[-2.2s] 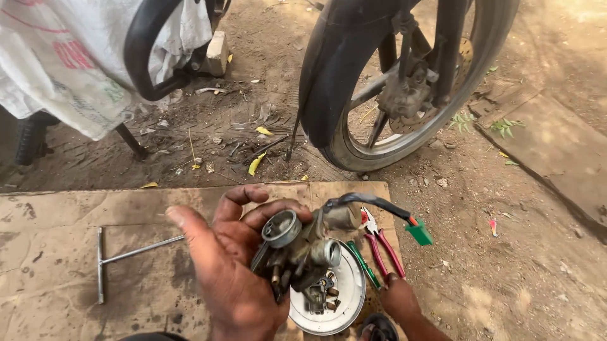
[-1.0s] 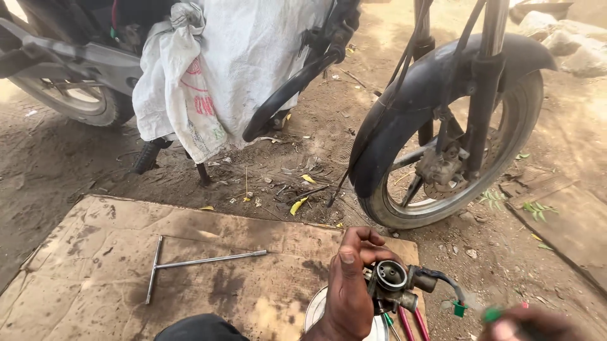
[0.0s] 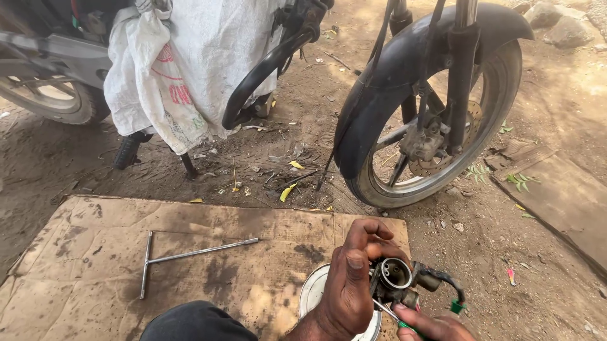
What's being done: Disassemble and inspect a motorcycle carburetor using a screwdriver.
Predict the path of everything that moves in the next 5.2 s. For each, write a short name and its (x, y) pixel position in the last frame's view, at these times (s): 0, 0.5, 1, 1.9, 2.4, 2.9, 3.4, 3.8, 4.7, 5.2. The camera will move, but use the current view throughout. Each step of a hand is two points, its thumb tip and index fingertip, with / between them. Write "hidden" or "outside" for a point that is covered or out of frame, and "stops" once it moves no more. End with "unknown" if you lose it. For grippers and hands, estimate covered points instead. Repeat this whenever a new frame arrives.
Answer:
green-handled screwdriver: (403, 325) (407, 316) (415, 316) (415, 319) (408, 328) (418, 316) (423, 305) (445, 318) (447, 321) (442, 329)
left hand: (351, 253)/(399, 251) (354, 252)/(392, 241) (353, 247)/(394, 243) (339, 229)/(384, 235) (337, 229)/(382, 234) (342, 231)/(386, 236) (348, 232)/(390, 242) (342, 224)/(385, 238) (357, 243)/(401, 261) (362, 240)/(399, 251)
right hand: (410, 324)/(410, 305) (404, 323)/(403, 303) (413, 317)/(415, 300) (420, 323)/(418, 308) (415, 325)/(415, 306) (426, 315)/(428, 301) (416, 310)/(417, 292) (449, 315)/(450, 304) (450, 325)/(449, 315) (450, 326)/(445, 312)

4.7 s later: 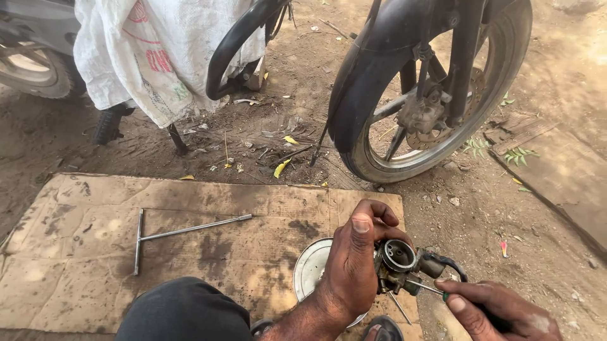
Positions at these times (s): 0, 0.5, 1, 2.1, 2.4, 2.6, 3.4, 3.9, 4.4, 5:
metal carburetor with green wire connector: (399, 268) (403, 270) (399, 264) (378, 256) (378, 258) (376, 251) (378, 249) (375, 251) (372, 247) (378, 251)
green-handled screwdriver: (446, 296) (441, 304) (439, 293) (423, 300) (412, 309) (443, 291) (403, 298) (420, 318) (386, 327) (446, 312)
left hand: (356, 218)/(402, 236) (361, 215)/(399, 227) (361, 212)/(397, 226) (319, 217)/(371, 227) (316, 218)/(367, 228) (312, 218)/(365, 225) (316, 218)/(364, 224) (308, 215)/(362, 217) (303, 213)/(357, 213) (341, 202)/(375, 213)
right hand: (449, 300)/(449, 290) (449, 300)/(445, 287) (448, 304)/(443, 288) (425, 302)/(423, 287) (415, 312)/(414, 295) (434, 298)/(433, 286) (398, 295)/(401, 277) (419, 319)/(423, 300) (404, 324)/(403, 304) (446, 321)/(446, 300)

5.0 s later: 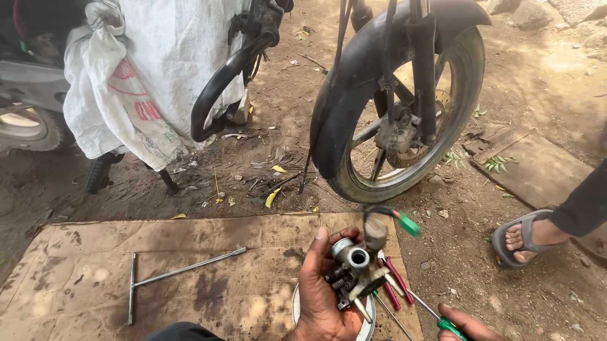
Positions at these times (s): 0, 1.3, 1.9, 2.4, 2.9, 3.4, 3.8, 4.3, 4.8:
metal carburetor with green wire connector: (358, 272) (378, 286) (389, 293) (384, 295) (387, 300) (388, 301) (391, 305) stops
green-handled screwdriver: (443, 324) (440, 324) (435, 320) (420, 321) (457, 310) (421, 322) outside (423, 331) (422, 335)
left hand: (318, 227)/(351, 235) (348, 235)/(378, 255) (377, 252)/(395, 265) (338, 242)/(388, 259) (342, 255)/(389, 259) (346, 269)/(387, 247) (344, 270)/(389, 247) (349, 272)/(394, 250) (342, 263)/(401, 269)
right hand: (443, 333)/(441, 311) (437, 323)/(438, 307) (441, 327)/(425, 306) (426, 323)/(422, 302) (464, 315)/(460, 299) (425, 334)/(424, 310) (431, 332)/(420, 311) (434, 337)/(426, 313) (444, 337)/(430, 312)

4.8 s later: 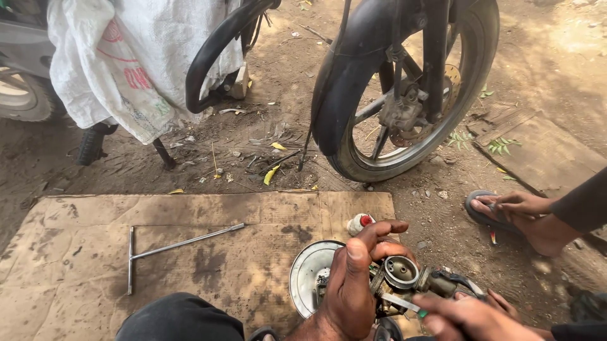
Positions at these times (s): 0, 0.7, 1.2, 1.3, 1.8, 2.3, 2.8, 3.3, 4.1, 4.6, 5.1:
metal carburetor with green wire connector: (402, 284) (395, 277) (394, 278) (397, 278) (384, 271) (375, 256) (393, 257) (395, 252) (406, 257) (414, 264) (461, 304)
green-handled screwdriver: (423, 314) (423, 317) (422, 307) (431, 306) (474, 281) (450, 296) (459, 283) (454, 281) (443, 291) (440, 290) (430, 277)
left hand: (351, 240)/(410, 248) (334, 222)/(392, 221) (336, 224)/(394, 223) (335, 221)/(393, 223) (327, 218)/(382, 228) (320, 223)/(368, 228) (354, 222)/(392, 241) (375, 223)/(384, 221) (373, 227)/(388, 220) (387, 239)/(395, 225) (418, 258)/(433, 247)
right hand: (445, 317)/(432, 292) (453, 317)/(445, 298) (436, 308)/(432, 290) (440, 305)/(433, 288) (475, 285)/(468, 274) (455, 309)/(447, 279) (465, 292)/(465, 268) (461, 287)/(450, 273) (452, 283)/(442, 275) (452, 277)/(431, 268) (473, 275)/(442, 265)

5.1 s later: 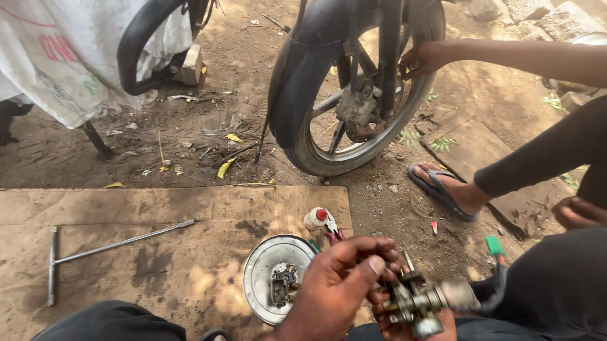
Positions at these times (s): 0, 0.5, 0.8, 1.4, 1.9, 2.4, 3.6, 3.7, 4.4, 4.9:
metal carburetor with green wire connector: (415, 303) (432, 326) (430, 326) (431, 326) (396, 282) (376, 263) (365, 272) (361, 273) (334, 266) (339, 271)
green-handled screwdriver: (387, 278) (391, 270) (391, 276) (397, 267) (402, 262) (410, 265) (400, 260) (396, 261) (403, 286) (389, 305)
left hand: (377, 264)/(392, 251) (379, 258)/(389, 251) (382, 268)/(392, 258) (399, 289)/(402, 289) (383, 271)/(390, 259) (353, 244)/(368, 255) (339, 235)/(361, 244) (340, 232)/(364, 238) (305, 226)/(332, 232) (310, 226)/(331, 229)
right hand: (426, 274)/(399, 265) (422, 277)/(404, 279) (426, 280)/(407, 285) (425, 277)/(407, 281) (420, 264)/(409, 258) (416, 264)/(406, 261) (401, 271)/(393, 266) (400, 272)/(393, 267) (403, 297)/(413, 282) (397, 307)/(401, 300)

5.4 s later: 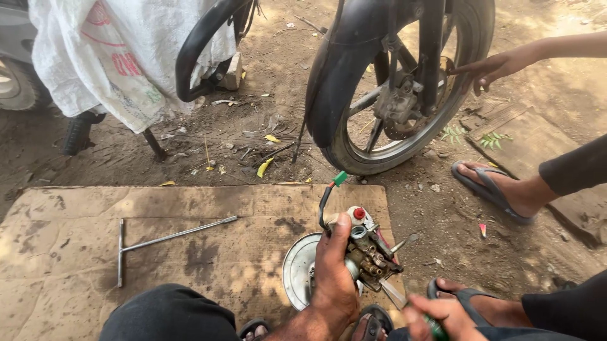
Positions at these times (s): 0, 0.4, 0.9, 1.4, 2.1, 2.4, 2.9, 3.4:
metal carburetor with green wire connector: (371, 258) (372, 256) (377, 262) (380, 261) (384, 261) (372, 250) (373, 252) (380, 259)
green-handled screwdriver: (422, 315) (415, 310) (421, 316) (410, 314) (402, 313) (428, 324) (411, 303) (419, 303)
left hand: (341, 217)/(360, 222) (347, 217)/(361, 225) (370, 226)/(369, 234) (371, 225)/(369, 229) (380, 227)/(369, 245) (362, 214)/(359, 232) (366, 217)/(361, 231) (377, 224)/(367, 238)
right hand: (426, 301)/(430, 295) (431, 295)/(427, 298) (439, 284)/(432, 296) (412, 307)/(418, 309) (398, 307)/(403, 304) (418, 314)/(426, 313) (413, 298)/(423, 296) (423, 297)/(425, 297)

